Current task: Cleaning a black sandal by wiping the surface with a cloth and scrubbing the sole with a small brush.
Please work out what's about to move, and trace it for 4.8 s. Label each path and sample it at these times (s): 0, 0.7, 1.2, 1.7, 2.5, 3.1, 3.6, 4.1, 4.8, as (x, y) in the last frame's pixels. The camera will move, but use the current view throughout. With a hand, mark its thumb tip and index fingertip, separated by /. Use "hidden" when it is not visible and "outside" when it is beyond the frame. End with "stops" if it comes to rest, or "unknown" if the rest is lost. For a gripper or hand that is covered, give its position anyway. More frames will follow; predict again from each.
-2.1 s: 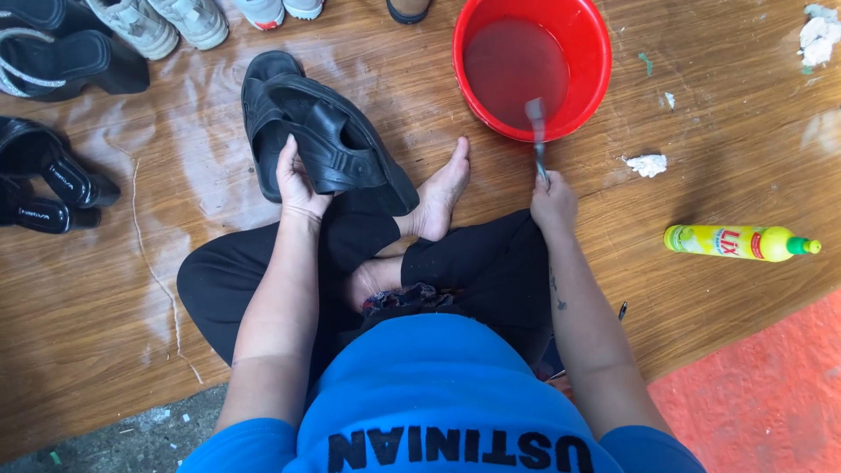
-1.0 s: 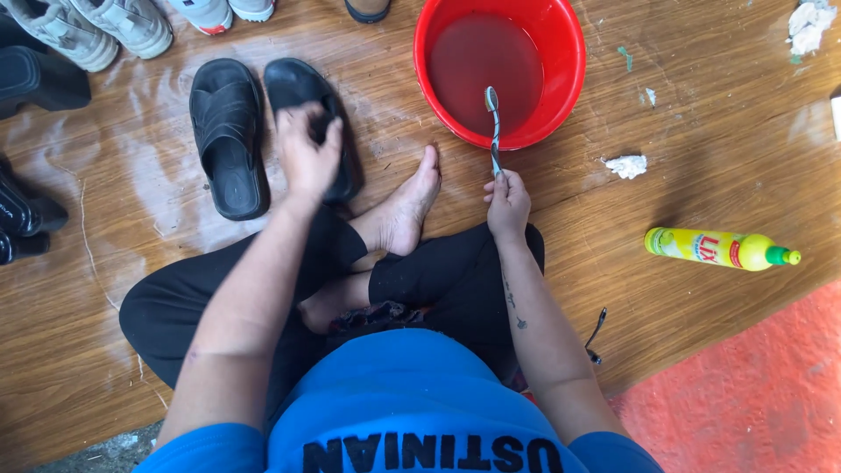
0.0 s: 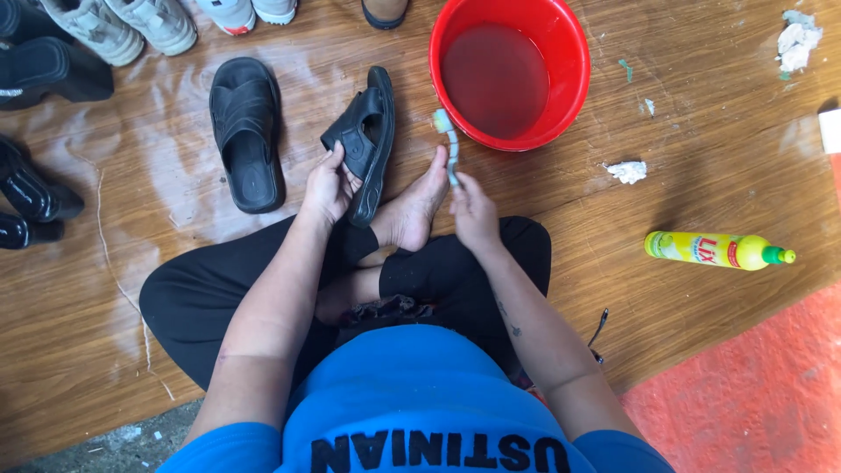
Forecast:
black slide sandal: (365, 145) (388, 168) (381, 165) stops
toothbrush: (452, 150) (408, 183) (389, 193) (377, 187) (377, 173) (382, 163) (365, 182) (382, 194) (374, 174)
left hand: (341, 142)/(347, 150) (370, 155)/(374, 161) (361, 151)/(367, 155) (361, 150)/(367, 154) (360, 151)/(367, 156) (355, 150)/(366, 158) stops
right hand: (460, 189)/(456, 175) (424, 212)/(418, 184) (398, 233)/(395, 201) (394, 229)/(389, 196) (391, 212)/(387, 181) (398, 199)/(395, 169) (389, 220)/(379, 187) (401, 231)/(393, 202) (390, 208)/(384, 179)

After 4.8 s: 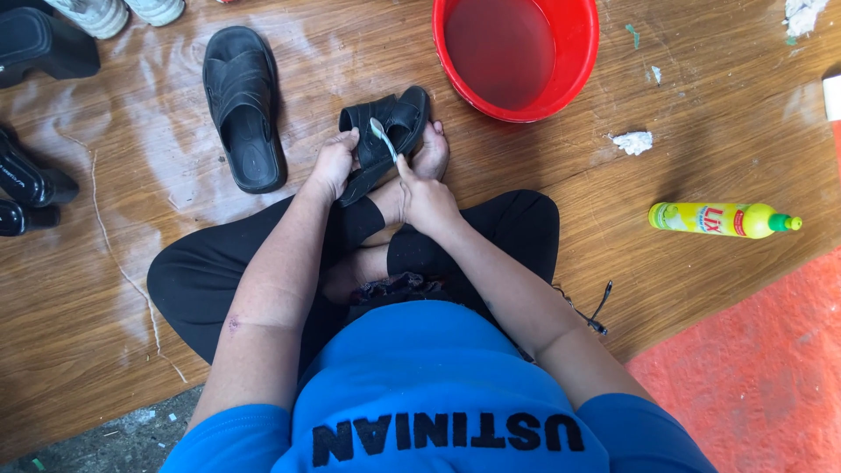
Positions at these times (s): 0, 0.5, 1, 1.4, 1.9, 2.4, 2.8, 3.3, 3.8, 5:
black slide sandal: (384, 138) (385, 140) (383, 139) (381, 140) (383, 139) (379, 138) (373, 113) (336, 106) (339, 99) (348, 89)
toothbrush: (390, 147) (427, 151) (427, 161) (396, 195) (566, 98) (542, 166) stops
patterned cloth: (399, 286) (399, 286) (399, 286) (399, 286) (399, 286) (399, 286) (399, 286) (387, 295) (407, 326) (386, 124)
left hand: (358, 130)/(366, 137) (361, 132)/(369, 142) (364, 133)/(370, 146) (364, 134)/(370, 145) (366, 136)/(367, 146) (373, 117)/(374, 121) (345, 104)/(365, 105) (279, 98)/(339, 80) (303, 103)/(347, 96) (295, 115)/(385, 88)
right hand: (401, 185)/(394, 155) (434, 194)/(429, 165) (434, 205)/(426, 171) (409, 232)/(399, 208) (544, 138)/(568, 118) (547, 173)/(565, 157) (401, 293)/(394, 260) (413, 293)/(405, 277) (452, 238)/(449, 219) (409, 92)/(443, 17)

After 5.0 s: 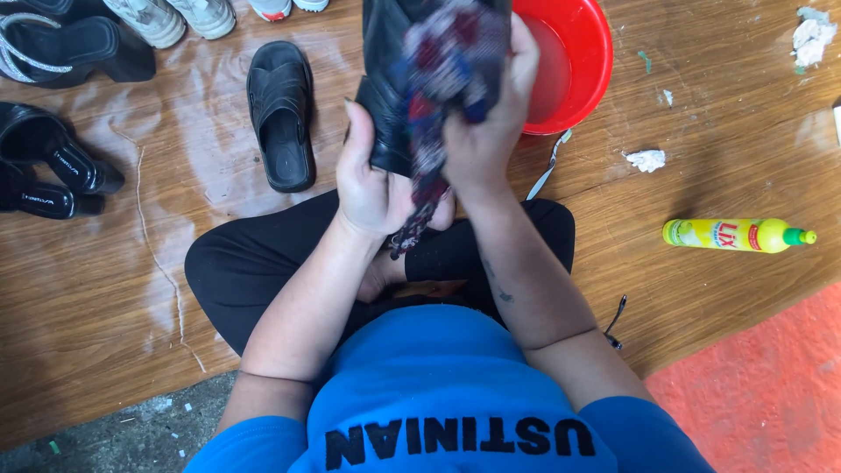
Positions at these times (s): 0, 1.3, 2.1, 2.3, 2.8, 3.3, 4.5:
black slide sandal: (398, 81) (421, 81) (412, 64) (427, 97) (437, 105) (445, 112) (429, 67)
patterned cloth: (444, 92) (490, 84) (459, 115) (510, 89) (496, 156) (592, 106) (423, 150)
left hand: (351, 104)/(430, 82) (362, 111)/(432, 83) (344, 107)/(420, 73) (404, 144)/(439, 112) (404, 182)/(458, 130) (388, 158)/(475, 139) (291, 116)/(413, 56)
right hand: (452, 84)/(484, 23) (510, 34)/(488, 28) (454, 106)/(490, 24) (502, 86)/outside (457, 193)/(491, 98) (665, 25)/(623, 18) (397, 172)/(408, 137)

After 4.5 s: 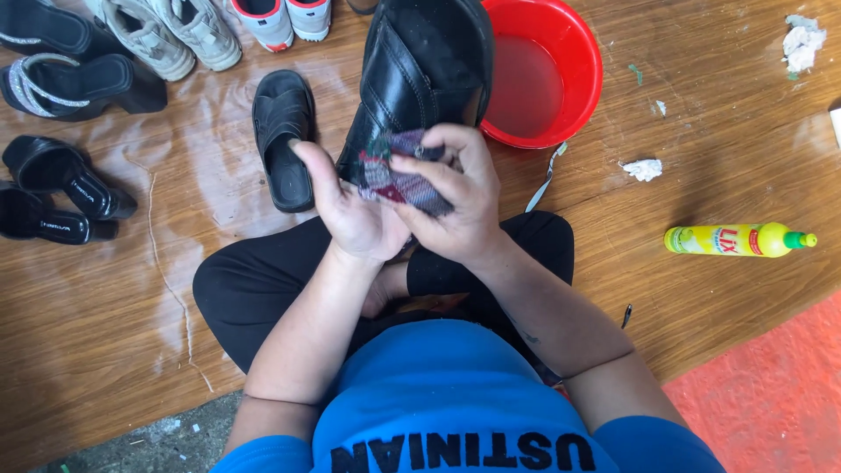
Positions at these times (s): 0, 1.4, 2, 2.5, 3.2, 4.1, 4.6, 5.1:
black slide sandal: (414, 92) (391, 89) (377, 89) (396, 109) (411, 110) (354, 176) (381, 147) (364, 149)
patterned cloth: (401, 171) (429, 153) (454, 143) (457, 208) (438, 97) (430, 105) (400, 213) (442, 214)
left hand: (287, 143)/(398, 83) (307, 120)/(408, 67) (291, 135)/(359, 95) (256, 156)/(366, 90) (312, 196)/(413, 107) (342, 135)/(416, 121) (348, 161)/(371, 147) (384, 146)/(400, 125)
right hand: (389, 190)/(397, 157) (410, 160)/(437, 144) (449, 132)/(470, 105) (466, 175)/(439, 153) (419, 154)/(440, 87) (418, 141)/(439, 67) (396, 239)/(392, 221) (446, 206)/(444, 201)

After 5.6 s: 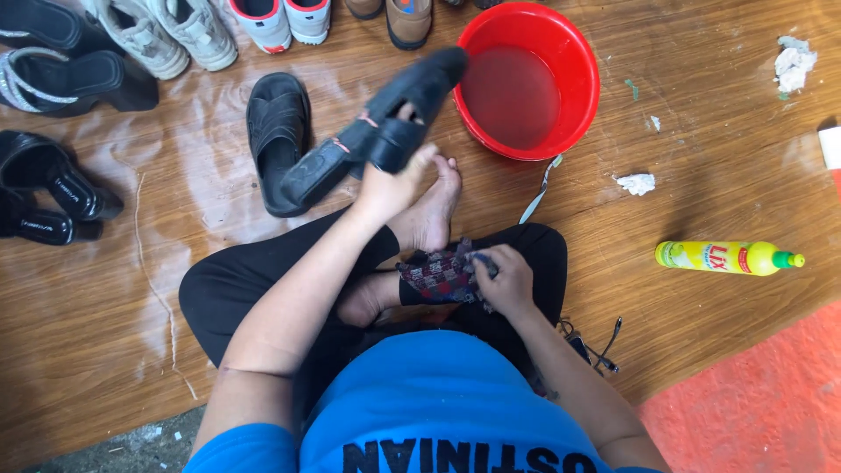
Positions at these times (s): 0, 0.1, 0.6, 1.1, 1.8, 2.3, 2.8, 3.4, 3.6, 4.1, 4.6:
black slide sandal: (279, 139) (279, 139) (279, 139) (279, 139) (279, 139) (279, 134) (295, 105) (335, 320) hidden (319, 299) (318, 224)
patterned cloth: (442, 275) (436, 273) (440, 278) (443, 277) (443, 276) (442, 278) (451, 266) (398, 101) (385, 207) (447, 140) (419, 288)
left hand: (437, 148)/(424, 114) (420, 123)/(410, 104) (388, 136)/(384, 150) (235, 141)/(260, 148) (274, 146)/(284, 157) (264, 107)/(281, 120) (288, 144)/(291, 123) (316, 173)/(375, 141) (305, 168)/(382, 154) (336, 186)/(406, 153) (413, 187)/(400, 139)
right hand: (475, 259)/(475, 254) (471, 267)/(470, 261) (470, 265)/(470, 257) (471, 263)/(471, 256) (471, 262)/(471, 254) (469, 263)/(469, 256) (485, 226)/(481, 224) (400, 152)/(388, 121) (378, 238)/(362, 220) (428, 172)/(427, 154) (414, 259)/(412, 248)

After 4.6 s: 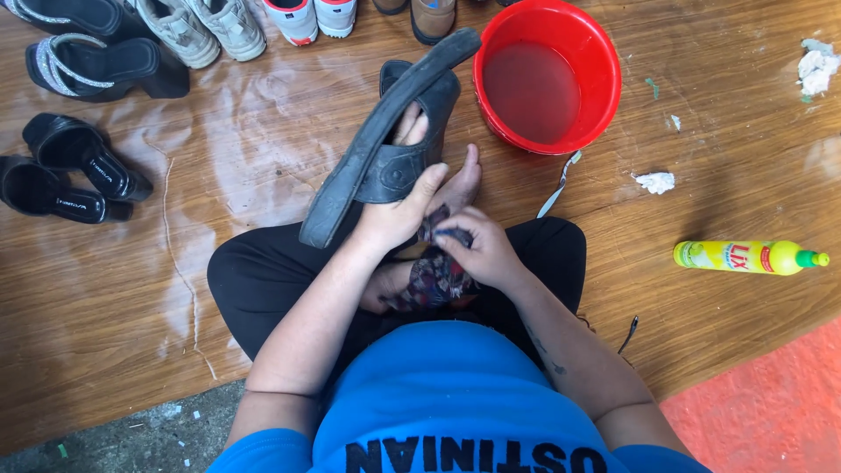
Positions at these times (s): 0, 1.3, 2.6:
black slide sandal: (388, 142) (362, 159) (345, 173)
toothbrush: (560, 185) (563, 183) (594, 104)
left hand: (443, 161)/(433, 113) (392, 168)/(382, 155) (386, 158)/(368, 157)
right hand: (436, 239)/(435, 228) (546, 200)/(558, 208) (581, 150)/(585, 143)

